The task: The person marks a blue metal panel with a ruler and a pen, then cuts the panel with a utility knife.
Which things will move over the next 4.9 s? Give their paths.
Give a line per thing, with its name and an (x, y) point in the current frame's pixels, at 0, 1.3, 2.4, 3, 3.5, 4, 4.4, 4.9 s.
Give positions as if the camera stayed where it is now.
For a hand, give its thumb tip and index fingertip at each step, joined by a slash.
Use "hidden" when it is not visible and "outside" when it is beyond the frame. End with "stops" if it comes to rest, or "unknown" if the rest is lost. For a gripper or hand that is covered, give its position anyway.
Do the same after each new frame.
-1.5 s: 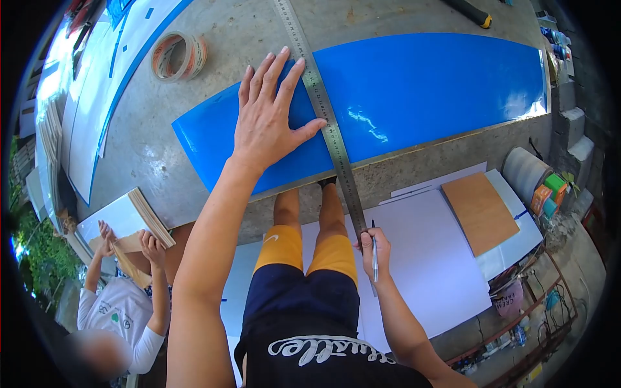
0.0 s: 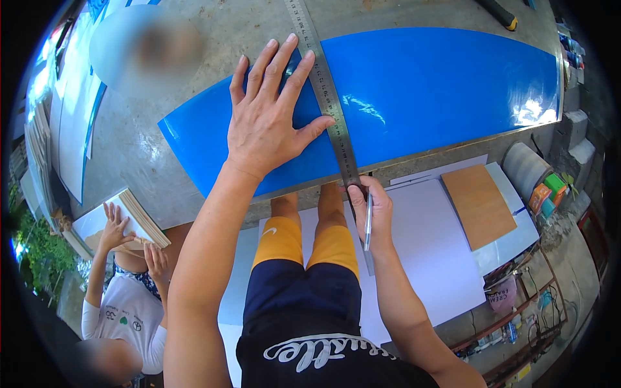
clear ballpoint pen: (369, 220) (369, 221) (370, 220) (372, 220) (373, 220) (376, 223) (425, 244) (398, 126)
right hand: (349, 187)/(349, 181) (350, 185)/(348, 181) (349, 186)/(348, 181) (349, 187)/(348, 181) (349, 187)/(349, 182) (354, 190)/(357, 181) (432, 220)/(411, 197) (360, 97)/(364, 87)

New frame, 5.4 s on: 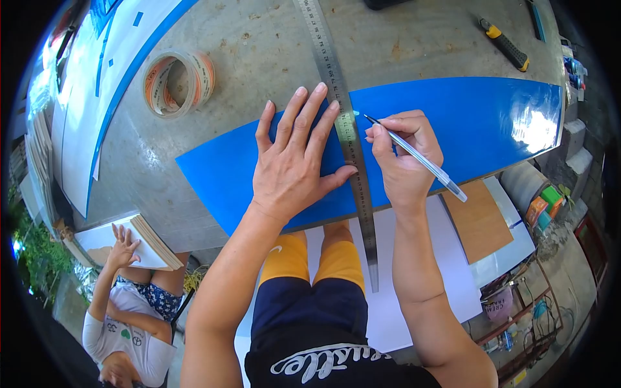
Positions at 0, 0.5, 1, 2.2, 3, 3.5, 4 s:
clear ballpoint pen: (415, 155) (411, 180) (416, 165) (412, 149) stops
right hand: (373, 128)/(383, 124) (372, 156)/(383, 152) (370, 143)/(381, 142) (366, 128)/(377, 127) stops

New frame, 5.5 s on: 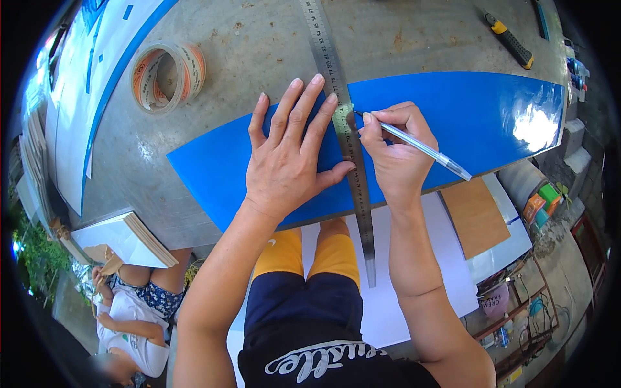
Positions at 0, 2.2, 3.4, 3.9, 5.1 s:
clear ballpoint pen: (412, 144) (413, 133) (465, 248) (405, 249) (376, 231)
right hand: (365, 117)/(376, 120) (361, 106)/(373, 107) (446, 225)/(440, 219) (402, 245)/(396, 235) (369, 232)/(370, 229)

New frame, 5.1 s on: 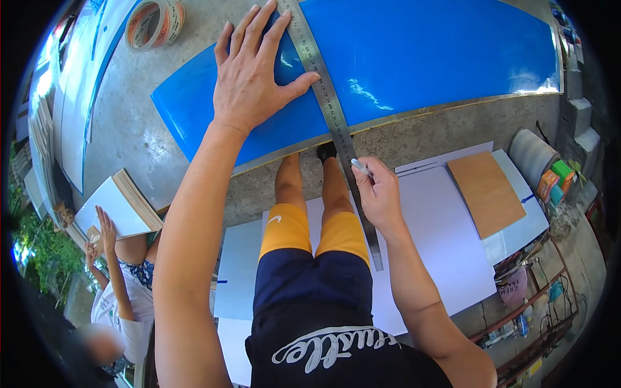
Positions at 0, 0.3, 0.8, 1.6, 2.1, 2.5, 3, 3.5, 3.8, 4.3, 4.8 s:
clear ballpoint pen: (363, 169) (360, 163) (358, 156) (361, 142) (366, 141) (368, 141) (371, 140) (369, 142) (393, 139) (394, 150) (399, 143)
right hand: (355, 168)/(356, 167) (352, 164)/(354, 164) (348, 156)/(350, 156) (347, 144)/(348, 146) (347, 144)/(349, 146) (348, 142)/(350, 147) (349, 145)/(352, 148) (349, 144)/(353, 149) (374, 138)/(368, 143) (367, 135)/(370, 132) (358, 126)/(364, 120)

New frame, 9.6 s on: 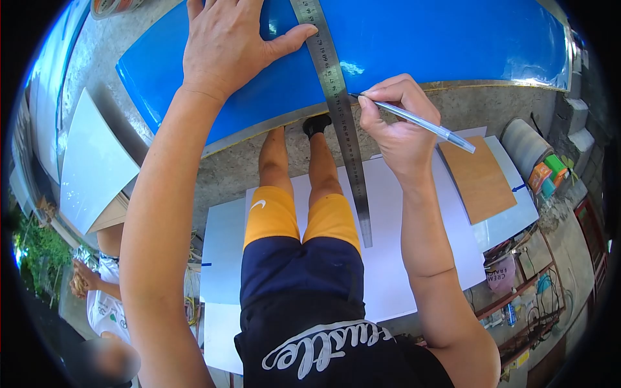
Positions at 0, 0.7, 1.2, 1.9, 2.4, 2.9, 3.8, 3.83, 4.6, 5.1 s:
long steel ruler: hidden hidden (321, 45) (318, 39) (318, 41) (417, 109) (220, 311) (226, 313) (373, 292) (469, 204)
clear ballpoint pen: (413, 120) (412, 120) (412, 119) (454, 133) (379, 207) (413, 314) (425, 319) (431, 319) (527, 281) (571, 220)
right hand: (360, 100)/(372, 97) (362, 99)/(371, 97) (359, 98)/(371, 96) (418, 116)/(421, 111) (357, 189)/(352, 182) (392, 291)/(388, 284) (412, 307)/(409, 300) (419, 307)/(417, 300) (529, 260)/(548, 260) (572, 193)/(592, 178)

